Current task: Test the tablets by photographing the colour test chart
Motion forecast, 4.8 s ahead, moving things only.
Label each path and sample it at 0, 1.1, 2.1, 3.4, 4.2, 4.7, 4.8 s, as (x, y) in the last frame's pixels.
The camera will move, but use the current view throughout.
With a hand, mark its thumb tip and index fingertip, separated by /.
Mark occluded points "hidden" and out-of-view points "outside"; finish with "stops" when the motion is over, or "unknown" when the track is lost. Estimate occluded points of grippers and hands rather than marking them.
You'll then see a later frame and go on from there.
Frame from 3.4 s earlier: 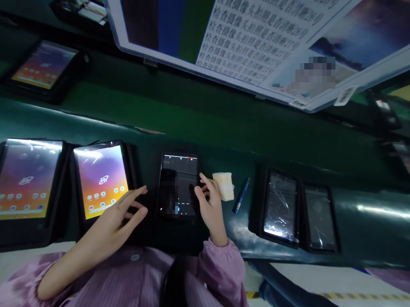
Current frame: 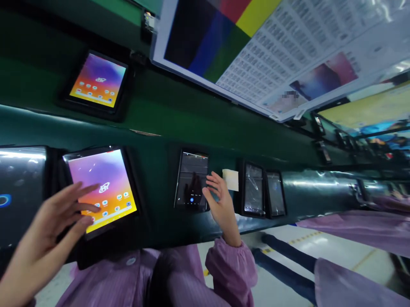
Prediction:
black tablet: (192, 180) (192, 180) (207, 176) (327, 196) (289, 178) (207, 173) (200, 175)
right hand: (204, 187)/(210, 172) (211, 184)/(214, 173) (217, 181)/(212, 177) (351, 221)/(324, 193) (374, 235)/(313, 195) (229, 171)/(219, 163) (219, 172)/(214, 169)

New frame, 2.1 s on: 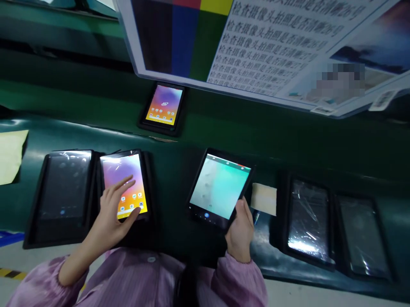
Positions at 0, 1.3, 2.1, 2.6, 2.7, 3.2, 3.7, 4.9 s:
black tablet: (219, 189) (196, 164) (201, 163) (215, 182) (215, 185) (208, 192) (205, 193) (205, 193)
small white block: (264, 199) (264, 199) (264, 199) (264, 199) (264, 199) (264, 199) (264, 199) (256, 175)

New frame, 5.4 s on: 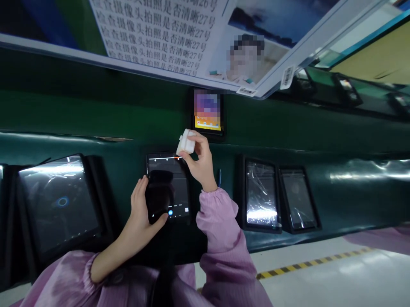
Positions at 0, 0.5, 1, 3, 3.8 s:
right hand: (181, 151)/(188, 140) (181, 151)/(187, 140) (179, 151)/(185, 141) (250, 125)/(252, 127) unknown

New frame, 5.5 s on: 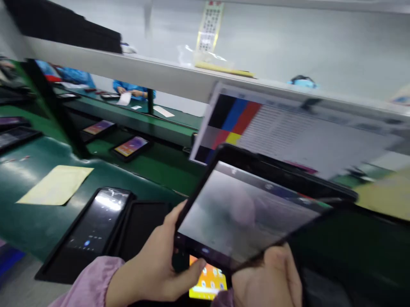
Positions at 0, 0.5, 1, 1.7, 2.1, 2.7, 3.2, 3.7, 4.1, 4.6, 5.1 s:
black tablet: (251, 213) (253, 225) (252, 221) (252, 219) (181, 230) (149, 231) stops
black tablet: (98, 222) (98, 222) (98, 222) (98, 222) (98, 222) (103, 223) (96, 221) (222, 207) (228, 209) (223, 206) (223, 206)
left hand: (198, 260)/(188, 201) (214, 275)/(211, 239) (215, 269)/(205, 227) (218, 280)/(205, 224) (115, 185)/(128, 179) (108, 181)/(107, 183) unknown
right hand: (278, 252)/(264, 225) (307, 272)/(279, 245) (304, 272)/(277, 254) (304, 272)/(275, 255) (206, 225)/(201, 221) (163, 219)/(172, 210) (127, 219)/(121, 209) (263, 230)/(249, 215) (280, 253)/(273, 225) (274, 250)/(272, 237) (274, 254)/(273, 239)

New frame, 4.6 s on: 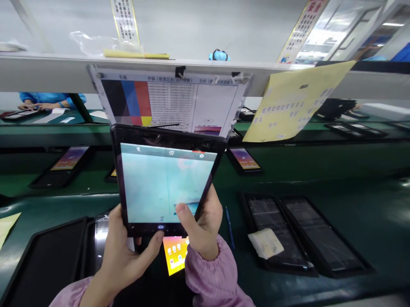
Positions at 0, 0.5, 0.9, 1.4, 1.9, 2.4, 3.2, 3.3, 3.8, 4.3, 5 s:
black tablet: (167, 182) (166, 181) (166, 181) (165, 179) (156, 172) (156, 165) (164, 164) (164, 164) (164, 166) (42, 250) (36, 262)
left hand: (158, 228)/(132, 202) (158, 227)/(132, 203) (158, 227)/(133, 202) (158, 234)/(132, 202) (91, 237)/(114, 200) (100, 223)/(121, 195) (142, 229)/(127, 193) (144, 228)/(127, 193) (140, 229)/(128, 196) (4, 271)/(21, 263) (1, 302)/(11, 274)
right hand: (178, 197)/(179, 188) (177, 200)/(180, 189) (177, 200)/(183, 187) (176, 201)/(182, 187) (158, 200)/(164, 177) (152, 195)/(161, 171) (156, 196)/(163, 170) (156, 196)/(163, 170) (158, 202)/(169, 169) (104, 265)/(97, 247) unknown

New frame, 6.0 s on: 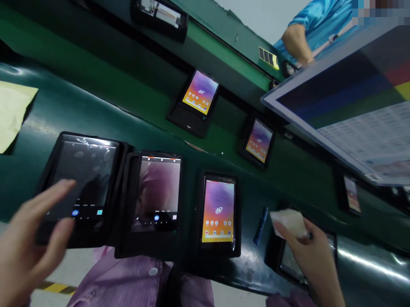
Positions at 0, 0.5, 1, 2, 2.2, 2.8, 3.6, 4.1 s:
small white block: (290, 224) (194, 149) (185, 148) (135, 137) (108, 137) (94, 132) (88, 125) (94, 122)
left hand: (91, 224)/(92, 198) (145, 236)/(155, 222) (150, 233)/(157, 219) (74, 221)/(78, 211) (65, 219)/(71, 207) (42, 223)/(44, 209) (65, 223)/(73, 208) (68, 223)/(75, 208)
right hand: (266, 213)/(283, 207) (196, 154)/(196, 146) (191, 154)/(182, 148) (156, 144)/(139, 137) (131, 142)/(111, 137) (124, 139)/(103, 133) (116, 133)/(95, 126) (122, 131)/(102, 124)

